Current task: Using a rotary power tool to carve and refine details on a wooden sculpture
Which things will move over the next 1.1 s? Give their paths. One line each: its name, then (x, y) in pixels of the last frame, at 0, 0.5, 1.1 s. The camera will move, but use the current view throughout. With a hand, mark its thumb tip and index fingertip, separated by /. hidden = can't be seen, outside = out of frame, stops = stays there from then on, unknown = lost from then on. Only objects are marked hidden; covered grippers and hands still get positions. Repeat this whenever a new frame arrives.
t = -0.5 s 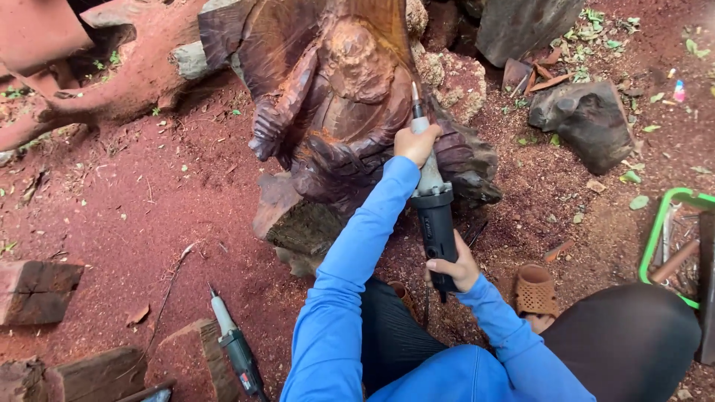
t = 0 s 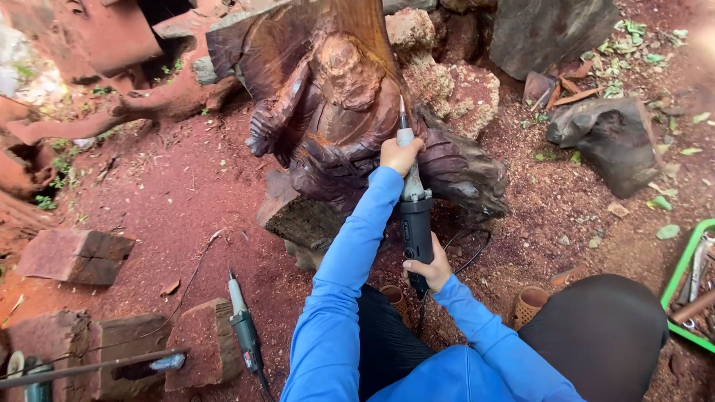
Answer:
right hand: (402, 262)/(408, 231) (402, 258)/(410, 225) (411, 253)/(422, 219)

